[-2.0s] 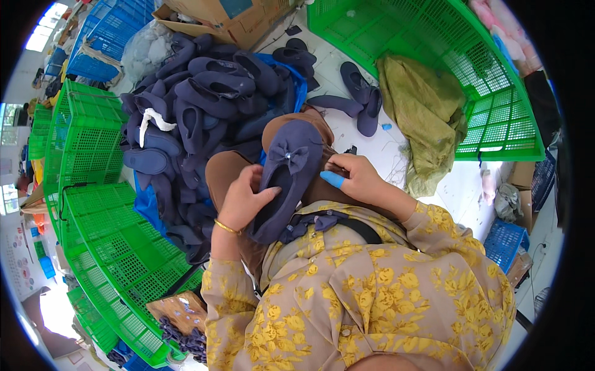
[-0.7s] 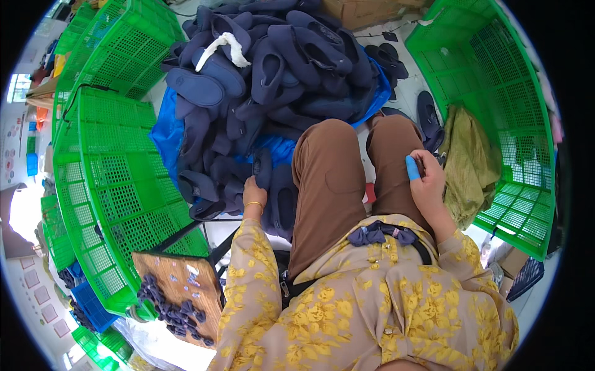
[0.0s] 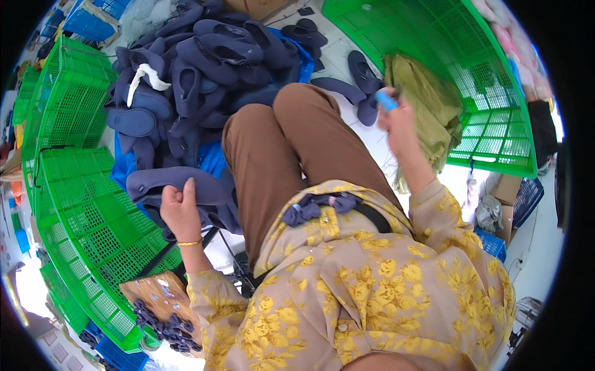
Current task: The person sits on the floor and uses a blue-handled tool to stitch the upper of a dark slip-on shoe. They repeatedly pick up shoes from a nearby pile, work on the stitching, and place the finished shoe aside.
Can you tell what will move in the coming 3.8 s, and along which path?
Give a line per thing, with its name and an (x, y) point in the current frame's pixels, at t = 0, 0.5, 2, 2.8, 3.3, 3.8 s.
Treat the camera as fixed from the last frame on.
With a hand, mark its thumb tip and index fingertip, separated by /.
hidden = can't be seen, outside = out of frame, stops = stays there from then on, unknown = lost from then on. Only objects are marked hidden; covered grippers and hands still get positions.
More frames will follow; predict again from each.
navy slip-on shoe: (178, 185) (284, 153) (277, 155) stops
navy fabric bow with rhinestone: hidden hidden (337, 171) (324, 195) (324, 196) (325, 214)
black thread snips: (392, 95) (396, 161) (371, 154) (387, 160) (393, 133) (376, 190)
left hand: (189, 181)/(185, 195) (289, 148)/(280, 142) (325, 178)/(334, 168) (321, 195)/(323, 183) (320, 207)/(316, 195) (318, 219)/(316, 200)
right hand: (382, 98)/(382, 96) (369, 194)/(369, 181) (352, 166)/(345, 172) (361, 187)/(363, 173) (381, 141)/(381, 138) (371, 205)/(354, 200)

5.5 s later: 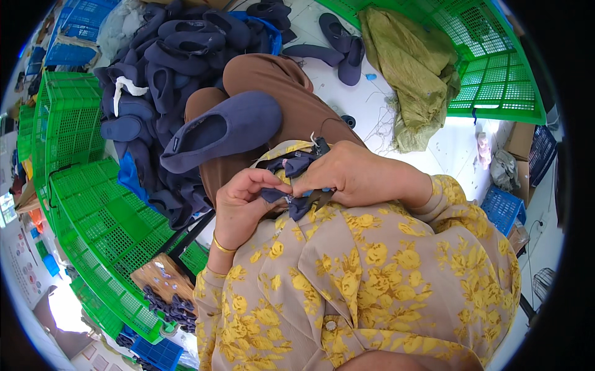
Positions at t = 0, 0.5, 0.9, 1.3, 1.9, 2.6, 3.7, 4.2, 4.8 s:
navy slip-on shoe: (223, 130) (223, 130) (223, 130) (223, 130) (223, 130) (223, 130) (228, 135) (233, 138) (232, 137)
navy fabric bow with rhinestone: (287, 198) (289, 194) (290, 194) (281, 176) (265, 178) (273, 169) (259, 126) (263, 137) (262, 137)
black thread snips: (318, 172) (315, 175) (313, 175) (325, 143) (311, 146) (406, 31) (281, 120) (286, 132) (281, 135)
sewing needle with dark thread: (291, 188) (290, 188) (290, 187) (284, 169) (317, 130) (366, 74) (262, 119) (267, 132) (263, 133)
left hand: (280, 195)/(277, 179) (284, 193)/(284, 179) (287, 195)/(287, 186) (278, 181)/(277, 173) (271, 178)/(273, 171) (266, 172)/(270, 167) (250, 147)/(252, 132) (252, 144)/(255, 140) (256, 136)/(256, 141)
right hand: (316, 195)/(302, 196) (319, 191)/(299, 189) (320, 191)/(299, 188) (304, 167)/(292, 159) (293, 175)/(281, 172) (397, 31)/(378, 31) (274, 130)/(267, 127) (283, 142)/(273, 136) (275, 144)/(273, 141)

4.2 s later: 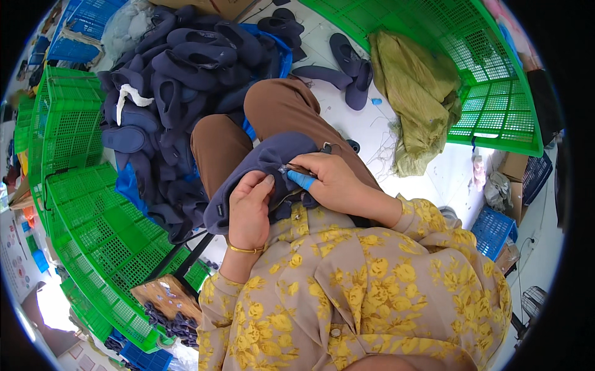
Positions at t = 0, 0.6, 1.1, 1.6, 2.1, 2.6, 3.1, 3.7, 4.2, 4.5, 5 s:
navy fabric bow with rhinestone: (282, 172) (280, 171) (275, 180) (273, 182) (272, 181) (273, 179) (278, 188) (281, 191) (276, 183) stops
black thread snips: (304, 168) (299, 170) (309, 179) (301, 186) (297, 184) (294, 178) (285, 165) (279, 167) (357, 73) (480, 57) (302, 186)
sewing needle with dark thread: (285, 166) (281, 167) (286, 174) (278, 179) (277, 179) (278, 174) hidden hidden hidden (435, 60) (282, 179)
left hand: (271, 178)/(273, 174) (276, 171)/(274, 175) (266, 180)/(267, 180) (263, 181)/(265, 175) (264, 183)/(265, 180) (266, 182)/(273, 178) (274, 186)/(276, 181) (277, 188)/(279, 180) (273, 184)/(277, 177) (277, 185)/(281, 177) (272, 183)/(276, 178)
right hand: (301, 178)/(291, 171) (293, 180)/(290, 175) (302, 186)/(296, 178) (304, 195)/(288, 184) (302, 191)/(289, 180) (293, 185)/(287, 174) (289, 173)/(278, 166) (289, 173)/(280, 164) (342, 77)/(331, 80) (459, 41)/(447, 36) (316, 187)/(292, 177)

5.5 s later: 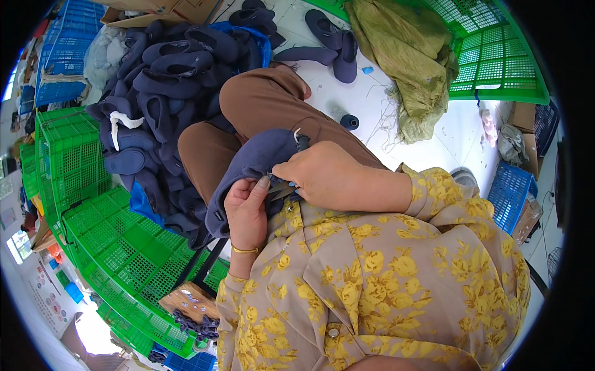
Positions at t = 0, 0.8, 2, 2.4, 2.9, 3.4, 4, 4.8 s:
navy slip-on shoe: (245, 168) (241, 174) (238, 171) (238, 170) (235, 172) (235, 174) (224, 176) (206, 183)
navy fabric bow with rhinestone: (268, 178) (270, 167) (279, 169) (271, 167) (266, 167) (264, 170) (261, 173) (239, 213)
black thread snips: (285, 185) (279, 179) (293, 156) (284, 149) (272, 157) (269, 174) (232, 126) (250, 183)
sewing needle with dark thread: (270, 173) hidden hidden hidden hidden hidden hidden (234, 199)
left hand: (264, 180)/(264, 176) (276, 183)/(272, 179) (267, 173)/(276, 171) (268, 171)/(272, 165) (264, 172)/(267, 167) (266, 174)/(268, 163) (265, 184)/(257, 188) (243, 219)/(228, 217)
right hand: (301, 182)/(284, 174) (296, 179)/(292, 173) (303, 154)/(280, 160) (287, 159)/(282, 147) (279, 163)/(255, 144) (277, 174)/(268, 173) (216, 159)/(213, 162) (252, 188)/(240, 189)

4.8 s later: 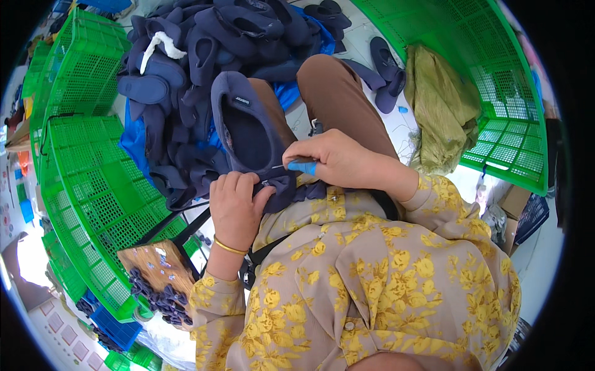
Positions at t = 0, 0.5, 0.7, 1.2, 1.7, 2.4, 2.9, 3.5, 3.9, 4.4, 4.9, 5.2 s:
navy slip-on shoe: (251, 139) (254, 140) (255, 139) (257, 138) (258, 138) (259, 138) stops
navy fabric bow with rhinestone: (269, 185) (270, 188) (271, 187) (272, 188) (273, 188) (274, 194) (279, 194) (276, 193) (277, 192) stops
black thread snips: (303, 158) (296, 177) (296, 178) (292, 172) (290, 176) (294, 186) (303, 190) (313, 197) (312, 197) (313, 157) stops
sewing needle with dark thread: (278, 167) (277, 183) (277, 183) (276, 185) (276, 184) (279, 187) (282, 190) (282, 189) stops
left hand: (268, 192)/(257, 184) (265, 194)/(263, 187) (265, 193)/(262, 186) (266, 194)/(263, 186) (269, 192)/(267, 185) (271, 198)/(268, 191) stops
right hand: (302, 163)/(289, 159) (307, 178)/(284, 177) (306, 178)/(285, 179) (296, 178)/(278, 181) (296, 180)/(283, 181) (305, 188)/(286, 184) (308, 187)/(298, 186) (324, 194)/(291, 184) (324, 194)/(292, 183) (321, 196)/(295, 185) (317, 196)/(303, 188) (320, 195)/(298, 185)

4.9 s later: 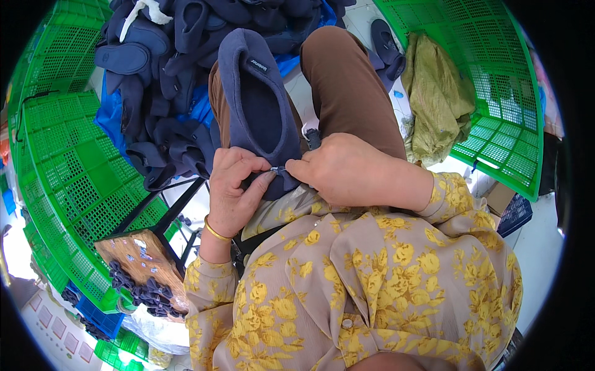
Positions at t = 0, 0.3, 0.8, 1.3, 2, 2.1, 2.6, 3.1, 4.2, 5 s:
navy fabric bow with rhinestone: (276, 171) (277, 170) (277, 171) (277, 170) (271, 181) (270, 183) (274, 176) (278, 168) (279, 171) (276, 178)
black thread snips: (313, 139) (317, 138) (309, 170) (296, 170) (285, 166) (283, 166) (294, 158) (305, 152) (279, 157) (274, 151)
sewing needle with dark thread: (282, 168) (283, 167) (282, 168) hidden hidden hidden hidden (283, 155) (263, 154) hidden
right hand: (320, 181)/(305, 171) (323, 180)/(298, 167) (316, 169)/(293, 165) (306, 173)/(286, 163) (294, 172)/(275, 165) (291, 172)/(275, 166) (274, 178)/(259, 169) (310, 160)/(295, 153) (290, 158)/(277, 149) (278, 154)/(263, 159)

